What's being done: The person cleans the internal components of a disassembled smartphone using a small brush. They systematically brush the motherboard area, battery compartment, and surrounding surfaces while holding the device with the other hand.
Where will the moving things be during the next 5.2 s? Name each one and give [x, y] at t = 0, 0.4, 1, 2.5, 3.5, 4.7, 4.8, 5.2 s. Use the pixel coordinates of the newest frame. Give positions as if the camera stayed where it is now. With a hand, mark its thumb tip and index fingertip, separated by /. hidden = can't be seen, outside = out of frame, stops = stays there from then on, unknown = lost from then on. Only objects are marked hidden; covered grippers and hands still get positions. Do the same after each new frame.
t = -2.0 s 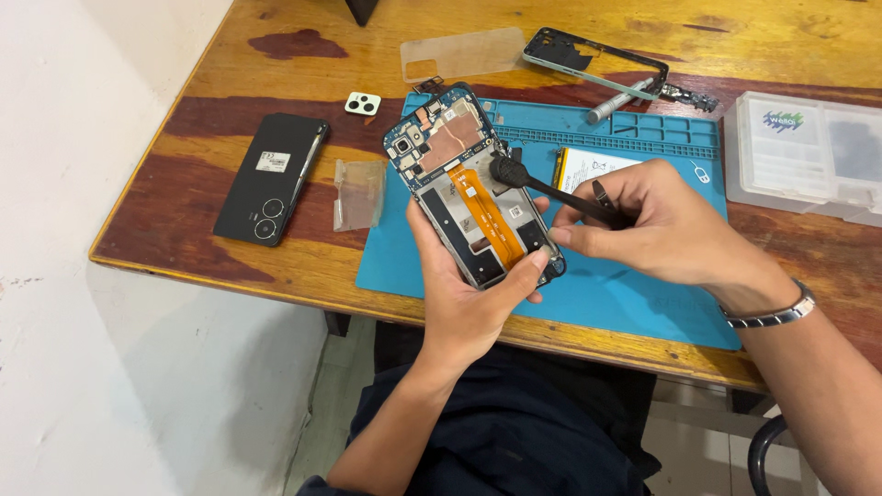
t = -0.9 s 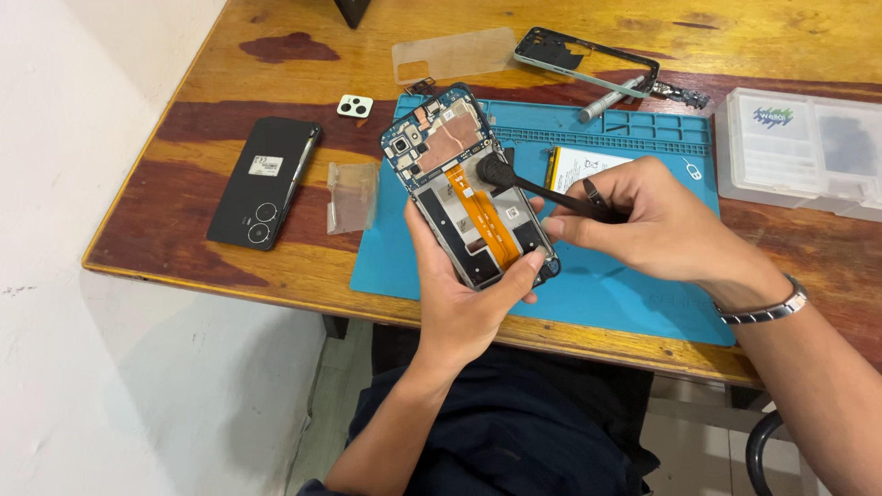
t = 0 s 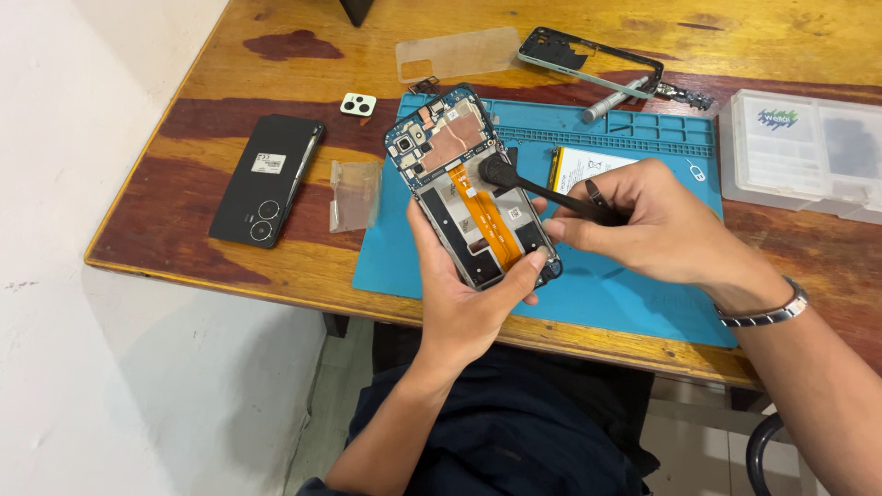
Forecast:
black-handled cleaning brush: [553, 196] [548, 199] [550, 202] [543, 204] [542, 203] [531, 219] [532, 220] [538, 220]
left hand: [541, 254]/[465, 178] [537, 252]/[463, 180] [538, 250]/[461, 179] [535, 252]/[460, 185] [532, 250]/[458, 185] [527, 243]/[438, 176] [528, 242]/[437, 175] [527, 244]/[445, 180]
right hand: [555, 230]/[559, 241] [554, 238]/[556, 241] [556, 239]/[557, 244] [556, 246]/[561, 249] [558, 253]/[557, 245] [546, 254]/[537, 242] stops

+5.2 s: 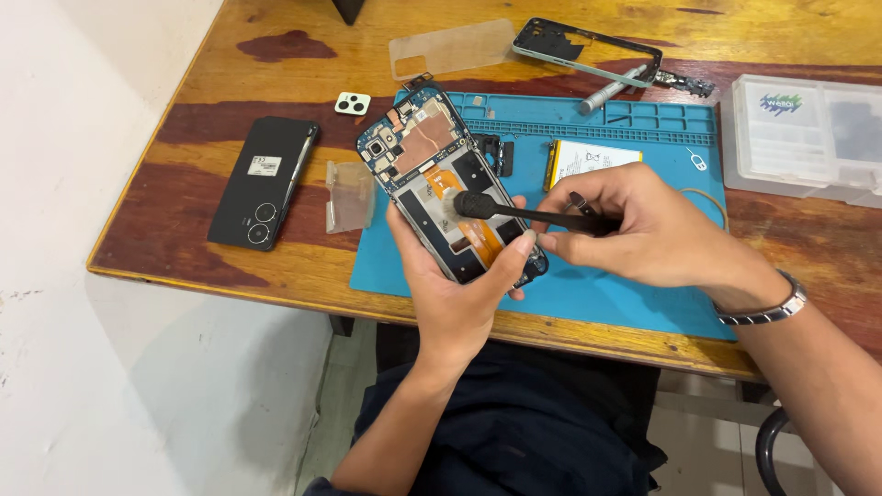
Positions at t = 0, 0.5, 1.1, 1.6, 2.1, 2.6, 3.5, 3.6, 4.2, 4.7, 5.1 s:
opened smartphone with orange flex cable: [451, 189] [451, 188] [451, 188] [451, 187] [452, 188] [470, 194] stops
black-handled cleaning brush: [536, 215] [536, 216] [535, 217] [535, 218] [536, 216] [537, 200] [541, 197] [541, 196] [542, 196] [540, 193] [539, 186]
left hand: [524, 239]/[440, 178] [522, 238]/[441, 175] [518, 235]/[440, 176] [521, 237]/[442, 179] [524, 236]/[439, 177] [543, 250]/[462, 185] [550, 255]/[469, 192] [549, 253]/[469, 191] [535, 247]/[462, 195] [526, 241]/[458, 190] [523, 237]/[452, 183]
right hand: [547, 246]/[538, 239] [545, 251]/[537, 241] [547, 246]/[536, 239] [546, 249]/[537, 242] [550, 247]/[540, 241] [541, 235]/[555, 221] [547, 233]/[554, 223] stops

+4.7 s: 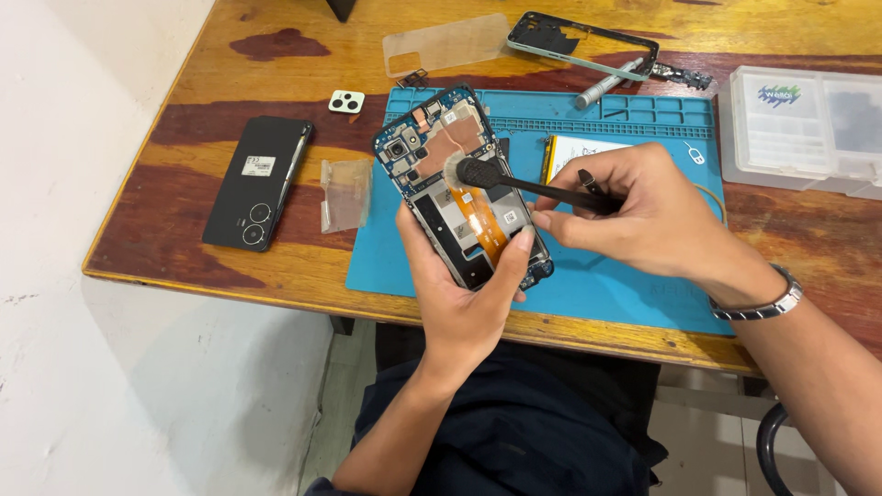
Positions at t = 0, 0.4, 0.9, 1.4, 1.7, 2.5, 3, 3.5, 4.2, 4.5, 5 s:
black-handled cleaning brush: [537, 189] [536, 181] [532, 191] [523, 204] [520, 208] [531, 214] stops
right hand: [545, 225]/[548, 217] [543, 226]/[546, 221] [540, 237]/[534, 225] [546, 249]/[529, 237] [552, 256]/[531, 244] [552, 256]/[535, 246] [559, 259]/[533, 245] [549, 250]/[531, 239] stops

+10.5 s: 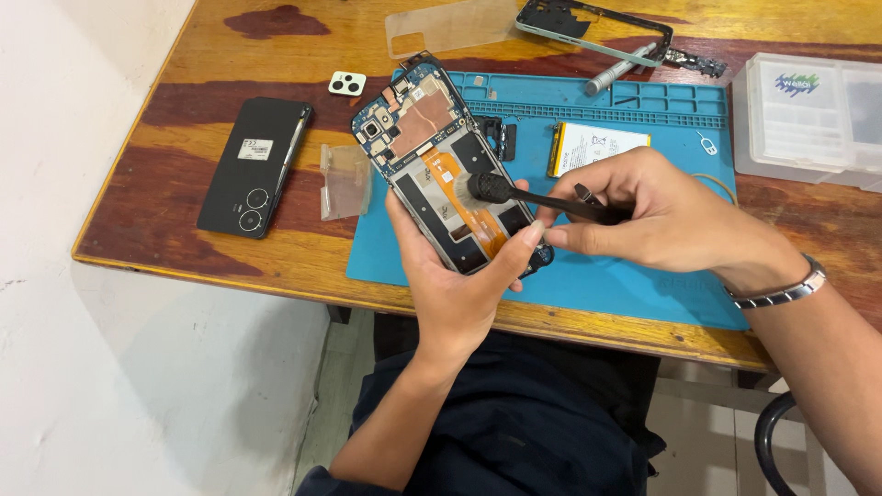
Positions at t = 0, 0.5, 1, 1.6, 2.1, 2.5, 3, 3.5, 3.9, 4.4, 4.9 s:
black-handled cleaning brush: [549, 201] [548, 203] [545, 206] [550, 202] [553, 199] [552, 200] [548, 199] [548, 199] [547, 203] [538, 208] [537, 218]
left hand: [530, 232]/[443, 163] [531, 233]/[444, 166] [523, 226]/[445, 167] [525, 222]/[443, 165] [528, 227]/[443, 166] [528, 226]/[446, 167] [521, 222]/[442, 167] [525, 222]/[440, 168] [529, 224]/[446, 165] [523, 222]/[440, 170] [508, 221]/[430, 168]
right hand: [555, 242]/[540, 235] [554, 246]/[537, 238] [552, 249]/[539, 240] [556, 247]/[546, 237] [557, 244]/[548, 236] [558, 245]/[550, 236] [556, 246]/[548, 239] [557, 247]/[549, 241] [562, 250]/[553, 243] [557, 247]/[559, 248] [552, 245]/[547, 243]

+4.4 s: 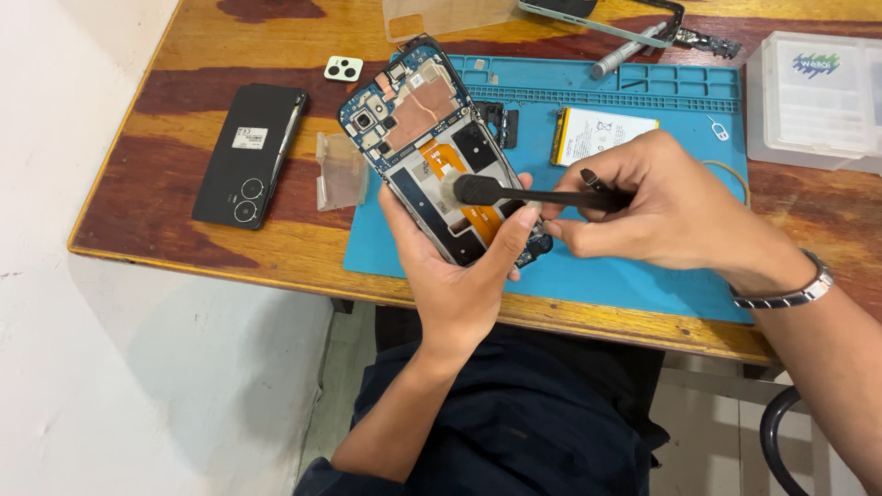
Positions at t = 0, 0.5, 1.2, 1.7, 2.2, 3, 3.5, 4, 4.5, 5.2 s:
opened smartphone with orange flex cable: [445, 157] [443, 158] [455, 157] [456, 157] [468, 160] [492, 173] [500, 179] [509, 181] [568, 232] [456, 204]
black-handled cleaning brush: [542, 196] [540, 206] [539, 214] [535, 193] [542, 161] [565, 137] [577, 130] [605, 96] [561, 136] [553, 166]
left hand: [526, 209]/[440, 156] [511, 208]/[430, 154] [519, 205]/[452, 163] [517, 205]/[452, 163] [529, 216]/[466, 169] [547, 229]/[495, 178] [554, 234]/[509, 176] [560, 232]/[517, 178] [538, 231]/[525, 169] [433, 218]/[374, 143]
right hand: [561, 236]/[563, 237] [556, 233]/[551, 231] [559, 225]/[555, 220] [553, 209]/[568, 216] [547, 187]/[572, 203] [563, 166]/[562, 168] [574, 159]/[574, 177] [584, 136]/[579, 152] [566, 169]/[569, 182] [570, 169]/[599, 191]

